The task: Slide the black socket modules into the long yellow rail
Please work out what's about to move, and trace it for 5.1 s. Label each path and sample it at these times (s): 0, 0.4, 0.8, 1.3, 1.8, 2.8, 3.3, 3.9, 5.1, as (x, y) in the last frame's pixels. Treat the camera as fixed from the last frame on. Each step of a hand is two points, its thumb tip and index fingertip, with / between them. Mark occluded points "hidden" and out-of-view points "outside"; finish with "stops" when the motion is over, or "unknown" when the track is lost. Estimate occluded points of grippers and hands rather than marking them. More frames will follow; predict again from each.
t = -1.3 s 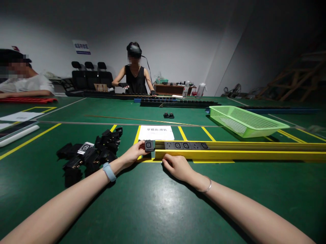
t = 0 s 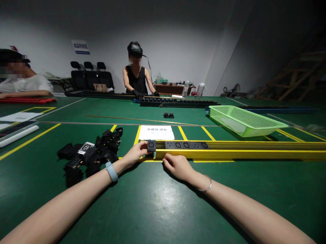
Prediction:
black socket module with ring-shaped outlet: (152, 146) (152, 145) (152, 145) (157, 145) (160, 145) hidden hidden hidden hidden
row of black socket modules: (186, 145) (186, 145) (186, 145) (186, 145) (186, 145) (186, 145) (187, 145) (189, 145) (206, 145)
left hand: (153, 151)/(154, 145) (154, 151)/(155, 145) (154, 151)/(155, 144) (154, 154)/(158, 145) (156, 157)/(160, 145) (153, 158)/(161, 149) (158, 157)/(158, 145) stops
right hand: (165, 160)/(166, 163) (164, 160)/(166, 163) (165, 160)/(166, 163) (164, 160)/(165, 162) (164, 160)/(165, 162) (152, 156)/(149, 152) (154, 153)/(154, 153) (155, 154)/(158, 153) (173, 154)/(175, 154)

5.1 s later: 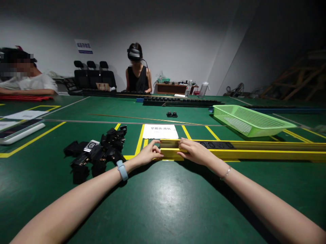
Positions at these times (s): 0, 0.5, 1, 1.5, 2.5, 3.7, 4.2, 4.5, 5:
black socket module with pin holes: hidden hidden hidden hidden hidden (151, 176) (154, 136) (154, 136) (154, 142)
pile of black socket modules: (97, 152) (97, 152) (97, 152) (97, 152) (126, 151) (122, 147) stops
left hand: (164, 156)/(162, 144) (164, 156)/(162, 146) (81, 132)/(86, 131) (75, 123)/(87, 125) (135, 120)/(141, 121) (149, 180)/(155, 165) (160, 137)/(157, 132) (158, 140)/(156, 132) (159, 148)/(157, 139)
right hand: (179, 153)/(181, 153) (185, 152)/(184, 151) (198, 177)/(191, 171) (191, 176)/(186, 176) (191, 175)/(186, 176) (194, 180)/(189, 179) (183, 174)/(179, 174) (184, 173)/(178, 172) (184, 173)/(178, 171)

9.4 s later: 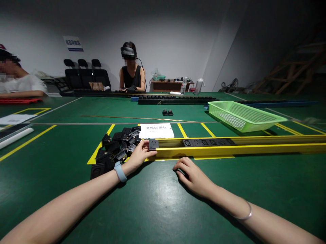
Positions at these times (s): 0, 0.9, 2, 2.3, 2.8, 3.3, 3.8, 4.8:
black socket module with pin holes: (153, 144) (160, 144) (168, 144) (172, 144) (178, 144) stops
left hand: (157, 153)/(152, 143) (158, 152)/(158, 142) (166, 152)/(168, 143) (167, 145)/(171, 145) (175, 144)/(179, 145) (169, 143)/(168, 148) (144, 146)/(145, 137) (147, 150)/(152, 145)
right hand: (179, 173)/(174, 171) (179, 170)/(174, 169) (180, 164)/(181, 162) (180, 165)/(180, 162) (180, 165)/(181, 162) (180, 165)/(180, 162) (180, 165)/(179, 162) (180, 166)/(178, 162)

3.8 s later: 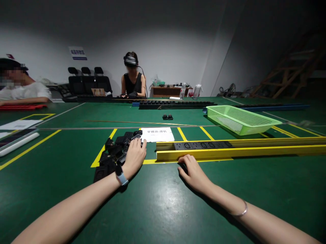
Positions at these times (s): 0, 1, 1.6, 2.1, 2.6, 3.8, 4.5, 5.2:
left hand: (145, 149)/(146, 140) (148, 153)/(154, 149) (149, 152)/(154, 148) (149, 150)/(147, 142) (151, 147)/(146, 138) (156, 155)/(155, 147) stops

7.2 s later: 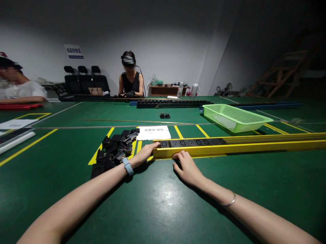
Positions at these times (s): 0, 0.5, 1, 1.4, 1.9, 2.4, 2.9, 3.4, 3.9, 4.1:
black socket module with pin holes: hidden hidden hidden hidden (148, 148) (144, 145) (144, 144) (143, 140) (146, 142) (146, 142)
left hand: (160, 143)/(165, 146) (161, 145)/(166, 146) (150, 150)/(149, 142) (151, 152)/(153, 141) (149, 152)/(148, 139) (146, 147)/(146, 139) (146, 143)/(143, 136) (145, 143)/(144, 136) (149, 145)/(143, 135) (149, 145)/(144, 136)

